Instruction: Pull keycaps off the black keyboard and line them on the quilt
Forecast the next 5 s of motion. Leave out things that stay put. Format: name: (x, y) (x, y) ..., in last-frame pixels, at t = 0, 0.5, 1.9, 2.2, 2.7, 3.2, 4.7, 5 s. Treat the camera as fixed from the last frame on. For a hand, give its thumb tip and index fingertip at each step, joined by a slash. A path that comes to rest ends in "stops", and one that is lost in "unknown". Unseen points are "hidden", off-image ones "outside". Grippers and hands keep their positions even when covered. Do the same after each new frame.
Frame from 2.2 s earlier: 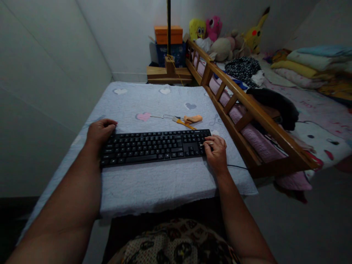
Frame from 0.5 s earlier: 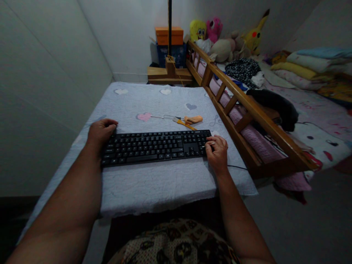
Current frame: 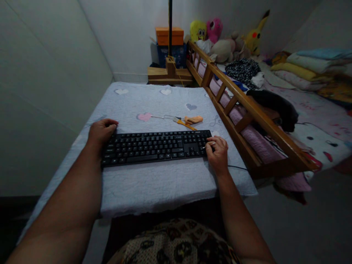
small cotton swab: (208, 146) (209, 146) (208, 148) (209, 148) (209, 146) (208, 146) (203, 141) (203, 141)
right hand: (208, 145)/(206, 147) (208, 145)/(205, 147) (207, 146)/(204, 149) (208, 146)/(206, 149) (208, 145)/(204, 147) (207, 145)/(204, 146) (202, 140)/(199, 142) (202, 140)/(198, 142)

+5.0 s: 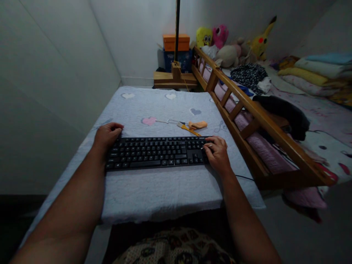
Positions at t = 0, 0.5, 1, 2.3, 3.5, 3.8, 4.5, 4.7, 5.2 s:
right hand: (206, 147)/(202, 148) (206, 148)/(203, 151) (207, 146)/(203, 148) (208, 146)/(205, 148) (211, 148)/(209, 151) stops

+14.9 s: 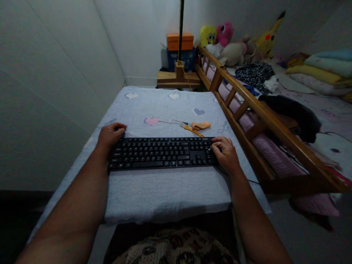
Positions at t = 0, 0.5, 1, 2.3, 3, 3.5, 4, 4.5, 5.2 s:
small cotton swab: (215, 147) (214, 139) (214, 141) (213, 143) (210, 143) (210, 143) (210, 147) stops

